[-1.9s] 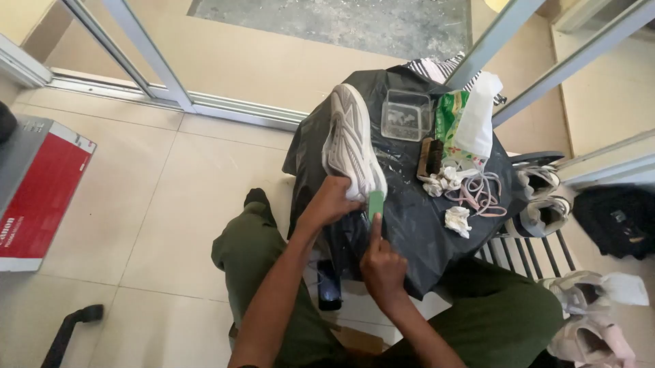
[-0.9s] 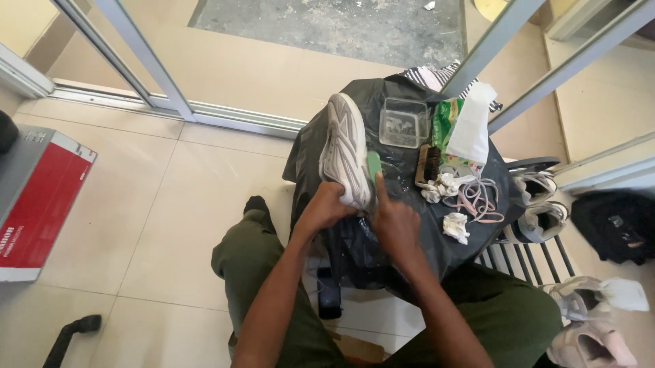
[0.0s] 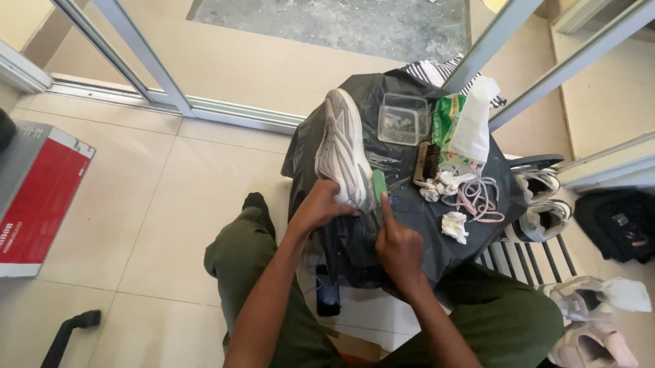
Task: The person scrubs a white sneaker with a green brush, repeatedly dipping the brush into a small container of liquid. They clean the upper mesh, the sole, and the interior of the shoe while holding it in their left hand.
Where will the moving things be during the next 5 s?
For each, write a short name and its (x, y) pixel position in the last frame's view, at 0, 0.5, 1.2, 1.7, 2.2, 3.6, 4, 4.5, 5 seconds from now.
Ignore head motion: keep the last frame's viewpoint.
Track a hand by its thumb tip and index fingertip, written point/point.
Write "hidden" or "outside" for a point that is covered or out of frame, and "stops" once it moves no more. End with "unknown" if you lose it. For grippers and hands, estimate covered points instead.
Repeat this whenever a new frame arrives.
green brush: (381, 189) (381, 212) (356, 165) (351, 161) (358, 174) (375, 208) (367, 180) (352, 197) (345, 195)
left hand: (356, 213)/(333, 207) (359, 215)/(335, 206) (359, 212)/(336, 206) (359, 213)/(338, 206) (358, 212)/(339, 206) (358, 213)/(348, 202) (354, 208)/(345, 194) (324, 159)/(336, 155) (333, 168)/(324, 176)
right hand: (388, 227)/(381, 195) (388, 248)/(383, 221) (363, 206)/(358, 171) (359, 201)/(355, 168) (363, 214)/(361, 180) (375, 247)/(372, 219) (368, 221)/(367, 189) (359, 239)/(352, 207) (361, 237)/(349, 204)

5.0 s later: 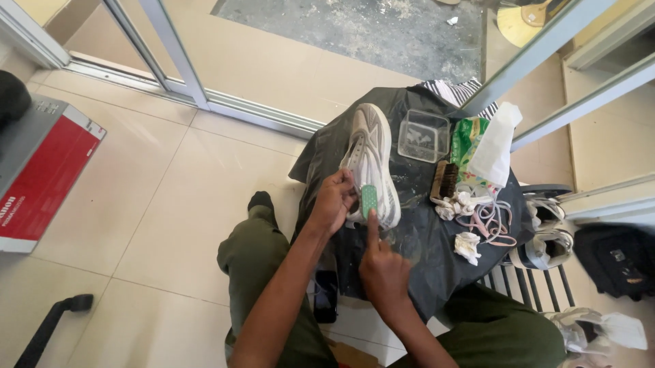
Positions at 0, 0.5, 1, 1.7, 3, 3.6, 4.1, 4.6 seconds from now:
green brush: (369, 205) (432, 133) (415, 129) (380, 208) (378, 166) (374, 200) (373, 187) (370, 192)
left hand: (356, 177)/(347, 183) (354, 170)/(360, 174) (354, 167)/(367, 169) (358, 174)/(365, 171) (359, 178)/(365, 182) (357, 173)/(361, 176) stops
right hand: (381, 248)/(374, 215) (435, 150)/(427, 136) (425, 142)/(425, 147) (390, 249)/(384, 216) (376, 209)/(379, 173) (379, 243)/(374, 208) (377, 234)/(374, 197) (373, 239)/(372, 202)

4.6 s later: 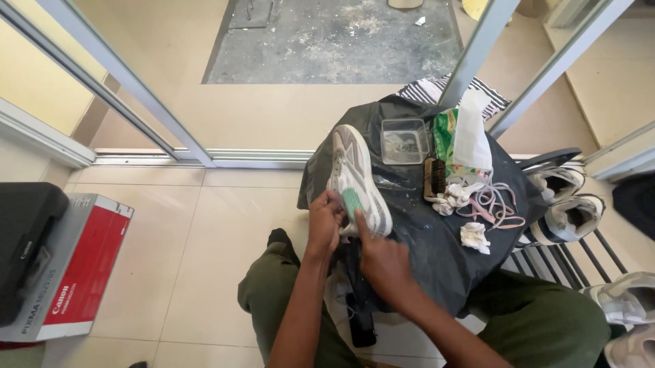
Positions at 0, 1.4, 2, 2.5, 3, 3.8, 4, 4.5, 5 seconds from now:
green brush: (354, 206) (364, 153) (378, 217) (387, 226) (375, 186) (380, 247) (391, 257) (411, 136) (400, 137)
left hand: (335, 196)/(341, 197) (333, 191)/(340, 185) (329, 190)/(336, 184) (328, 193)/(333, 185) (329, 195)/(334, 188) (333, 195)/(327, 209) (344, 195)/(346, 186) (379, 229)/(363, 228) (384, 238)/(370, 227)
right hand: (367, 249)/(358, 215) (380, 185)/(368, 156) (402, 254)/(383, 224) (407, 266)/(390, 235) (389, 221)/(378, 189) (407, 271)/(386, 254) (418, 285)/(402, 264) (415, 146)/(413, 138) (406, 146)/(411, 148)

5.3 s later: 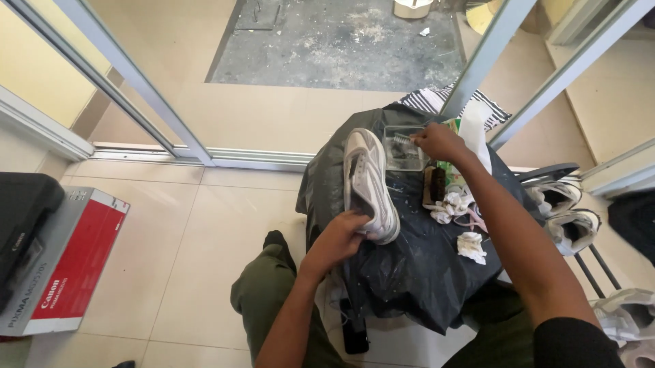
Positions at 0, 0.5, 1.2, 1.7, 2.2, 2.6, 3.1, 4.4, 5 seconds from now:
white sneaker: (368, 185) (386, 201) (401, 248) (385, 259) (372, 249) (375, 249) (394, 253) stops
green brush: (416, 137) (443, 140) (481, 185) (421, 225) (391, 211) (397, 208) (415, 234) (406, 264) (408, 233)
left hand: (364, 237)/(373, 226) (386, 205)/(382, 194) (420, 214)/(392, 186) (390, 202)/(380, 197) (371, 206)/(374, 200) (374, 207)/(382, 200) (400, 218)/(399, 210) (386, 217)/(393, 209) (388, 214)/(397, 207)
right hand: (415, 142)/(416, 147) (454, 138)/(449, 158) (500, 203)/(477, 198) (432, 246)/(432, 224) (403, 245)/(395, 216) (412, 246)/(401, 213) (415, 261)/(419, 237) (400, 297)/(405, 270) (397, 260)/(407, 238)

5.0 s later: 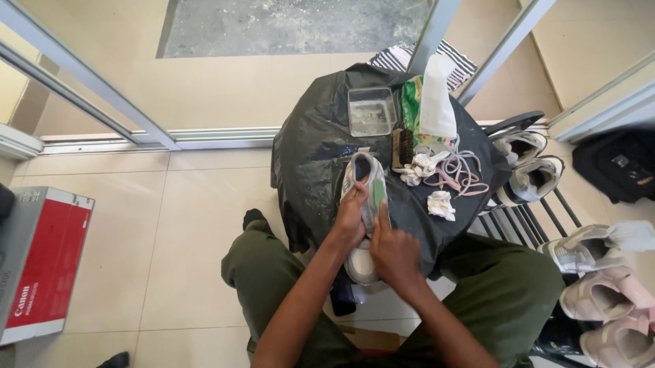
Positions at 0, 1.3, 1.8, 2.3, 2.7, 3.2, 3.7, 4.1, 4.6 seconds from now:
green brush: (380, 198) (377, 204) (381, 217) (381, 214) (381, 186) (378, 188) (372, 206) (379, 189) (387, 190)
right hand: (371, 226)/(379, 204) (366, 236)/(374, 211) (380, 250)/(384, 222) (378, 246)/(382, 220) (373, 215)/(378, 191) (365, 219)/(375, 197) (365, 240)/(374, 211) (378, 226)/(382, 194) (386, 221)/(390, 192)

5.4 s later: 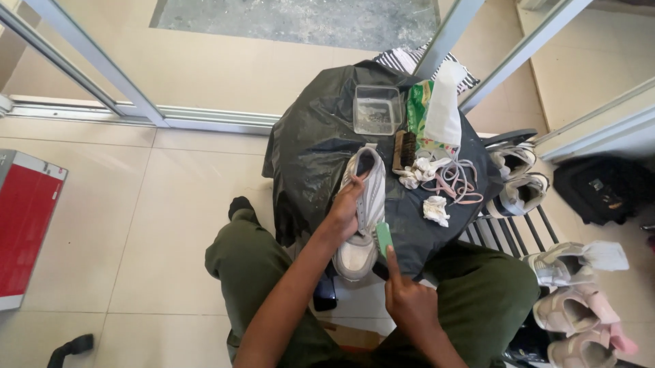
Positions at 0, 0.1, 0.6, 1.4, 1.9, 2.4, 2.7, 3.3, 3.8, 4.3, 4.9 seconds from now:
green brush: (386, 242) (387, 239) (412, 205) (367, 106) (370, 103) (413, 154) (380, 234) (375, 257) (371, 258) (368, 251) (375, 199)
left hand: (361, 176)/(369, 173) (366, 178)/(371, 172) (375, 193)/(381, 207) (370, 194)/(382, 201) (369, 195)/(379, 195) (361, 190)/(371, 200) (358, 190)/(371, 188) (361, 191)/(369, 188) (356, 187)/(374, 187) (355, 187)/(371, 191) (351, 184)/(374, 186)
right hand: (392, 279)/(390, 250) (393, 275)/(392, 247) (416, 238)/(420, 210) (370, 115)/(370, 118) (373, 107)/(381, 116) (423, 159)/(415, 151) (381, 266)/(386, 235) (377, 289)/(379, 262) (380, 294)/(376, 263) (384, 286)/(369, 256) (379, 244)/(381, 202)

